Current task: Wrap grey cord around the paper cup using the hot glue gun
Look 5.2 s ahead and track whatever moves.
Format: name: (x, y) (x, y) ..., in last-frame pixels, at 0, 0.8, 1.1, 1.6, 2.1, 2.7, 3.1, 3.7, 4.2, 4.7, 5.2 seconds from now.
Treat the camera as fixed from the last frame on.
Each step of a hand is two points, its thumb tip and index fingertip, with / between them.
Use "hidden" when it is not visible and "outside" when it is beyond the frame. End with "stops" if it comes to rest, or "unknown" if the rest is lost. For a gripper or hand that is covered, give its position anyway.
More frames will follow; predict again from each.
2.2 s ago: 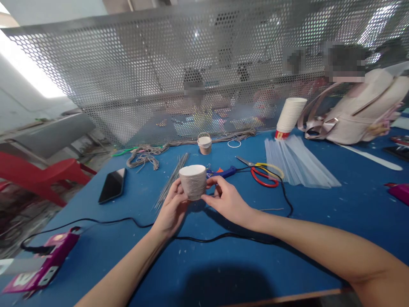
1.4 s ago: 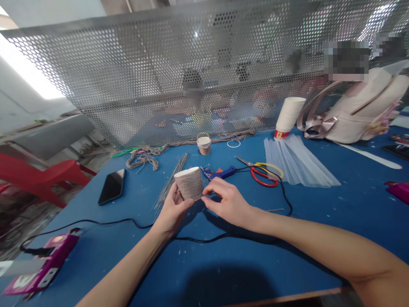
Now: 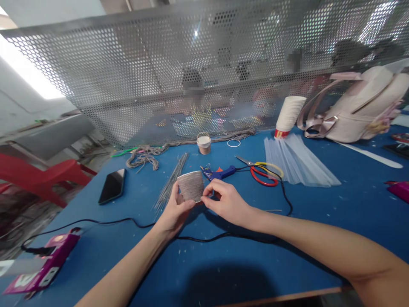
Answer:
cord-wrapped paper cup: (190, 186) (184, 181) (185, 180) (189, 182) (186, 180) (187, 181) (186, 180) (186, 180) (182, 179) (184, 179) (185, 179)
blue hot glue gun: (219, 175) (219, 175) (219, 175) (219, 175) (219, 175) (219, 175) (219, 175) (215, 179) (222, 179) (219, 207) (220, 208)
grey cord: (268, 211) (196, 214) (203, 246) (203, 246) (201, 246) (202, 246) (187, 238) (200, 248) stops
left hand: (197, 201)/(190, 178) (189, 196)/(177, 173) (188, 197)/(176, 171) (192, 199)/(178, 173) (194, 197)/(172, 173) (196, 198)/(172, 175) (194, 197)/(171, 173) (191, 196)/(173, 173) (189, 193)/(168, 174) stops
right hand: (204, 198)/(206, 202) (202, 233)/(195, 238) outside/(199, 306) (228, 178)/(216, 174) (199, 201)/(200, 205) (200, 204)/(200, 210) (193, 251)/(205, 245) (230, 180)/(219, 177) (230, 186)/(224, 180) (225, 216)/(226, 217) (227, 218)/(227, 218)

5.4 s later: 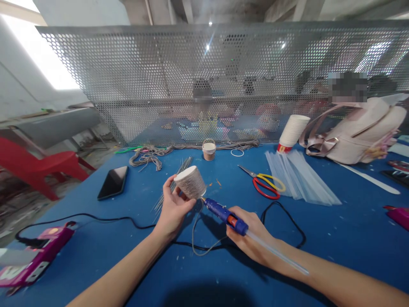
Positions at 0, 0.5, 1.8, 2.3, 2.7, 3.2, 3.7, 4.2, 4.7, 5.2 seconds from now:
cord-wrapped paper cup: (191, 182) (190, 183) (191, 184) (190, 185) (191, 186) (189, 185) (192, 186) (197, 189) (198, 190) (200, 191)
blue hot glue gun: (226, 216) (226, 217) (234, 212) (235, 210) (234, 213) (233, 189) (238, 190) stops
grey cord: (201, 254) (201, 254) (201, 254) (201, 254) (201, 254) (201, 254) (201, 254) (200, 253) (201, 252) (204, 244)
left hand: (196, 199)/(175, 178) (196, 198)/(176, 177) (194, 199)/(183, 177) (190, 201)/(187, 176) (190, 202)/(188, 175) (188, 202)/(185, 174) (199, 204)/(178, 174) (203, 206)/(184, 177) (203, 208)/(185, 179) (203, 209)/(188, 178)
right hand: (230, 226)/(229, 227) (231, 226)/(229, 226) (235, 223)/(239, 225) (235, 223)/(238, 225) (234, 225)/(239, 226) (242, 197)/(234, 192) (217, 205)/(213, 195) (209, 212)/(212, 215) (209, 213)/(211, 213) (211, 208)/(214, 211)

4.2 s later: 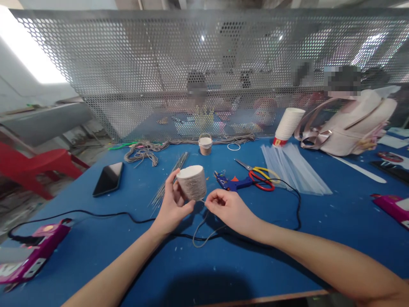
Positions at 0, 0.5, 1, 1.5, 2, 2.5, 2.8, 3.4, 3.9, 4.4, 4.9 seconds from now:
grey cord: (197, 244) (197, 243) (201, 235) (201, 234) (201, 233) (202, 233) (202, 233) (203, 234) stops
left hand: (199, 200)/(179, 171) (199, 201)/(181, 173) (199, 202)/(183, 173) (200, 201)/(185, 174) (198, 201)/(186, 174) (203, 204)/(188, 177) (203, 203)/(188, 177) (201, 202)/(189, 176) (200, 201)/(192, 176) stops

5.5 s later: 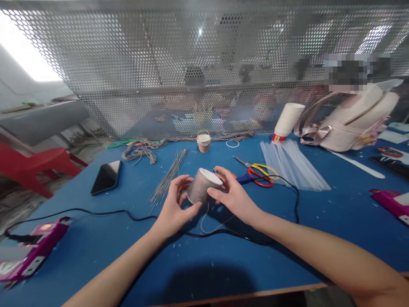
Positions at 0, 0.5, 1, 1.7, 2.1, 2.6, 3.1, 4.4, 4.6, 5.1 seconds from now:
cord-wrapped paper cup: (204, 187) (209, 187) (207, 178) (192, 178) (194, 177) (194, 177) (191, 176) (223, 188) stops
grey cord: (203, 230) (203, 230) (203, 230) (203, 230) (203, 230) (203, 230) (203, 230) (203, 230) (243, 214) (238, 211)
left hand: (200, 202)/(189, 178) (204, 208)/(194, 183) (190, 195)/(189, 181) (174, 179)/(175, 176) (171, 176)/(176, 175) (194, 187)/(179, 166) (194, 181)/(179, 163) (222, 195)/(219, 179) (217, 191)/(211, 174) (218, 194)/(211, 175)
right hand: (206, 190)/(210, 171) (219, 195)/(208, 170) (210, 189)/(197, 163) (191, 190)/(185, 165) (218, 176)/(214, 168) (228, 215)/(223, 213) (229, 209)/(222, 206) (235, 190)/(231, 179) (233, 198)/(233, 198) (233, 204)/(235, 209)

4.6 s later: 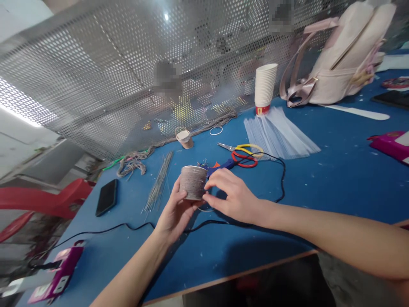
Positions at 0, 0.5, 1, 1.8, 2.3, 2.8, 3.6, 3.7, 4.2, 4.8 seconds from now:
cord-wrapped paper cup: (192, 182) (196, 184) (196, 185) (180, 185) (171, 182) stops
blue hot glue gun: (220, 168) (220, 168) (220, 168) (220, 168) (220, 168) (213, 166) (212, 201) stops
grey cord: (204, 211) (205, 208) (204, 210) (197, 234) (196, 245) stops
left hand: (189, 191)/(188, 173) (192, 192)/(188, 174) (192, 193)/(187, 174) (190, 200)/(168, 170) (172, 199)/(171, 171) (175, 197)/(160, 171) (179, 194)/(156, 172) (179, 194)/(156, 172) (179, 195)/(155, 172) (178, 197)/(160, 172)
right hand: (205, 194)/(206, 193) (209, 198)/(209, 203) (206, 204)/(208, 203) (208, 267)/(202, 267) (222, 172)/(211, 168) (219, 174)/(214, 171) (210, 211)/(219, 212) (210, 210)/(219, 211) (211, 210)/(220, 212) (212, 210)/(223, 212)

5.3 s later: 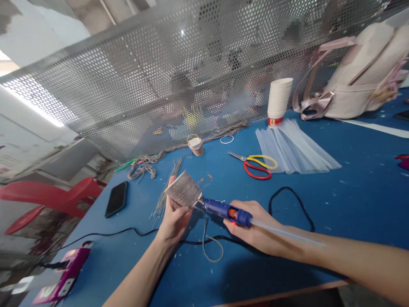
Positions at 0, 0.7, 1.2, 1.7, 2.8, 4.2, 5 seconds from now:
left hand: (190, 205)/(176, 177) (191, 206)/(179, 177) (191, 207)/(180, 178) (188, 207)/(180, 177) (183, 204)/(184, 180) stops

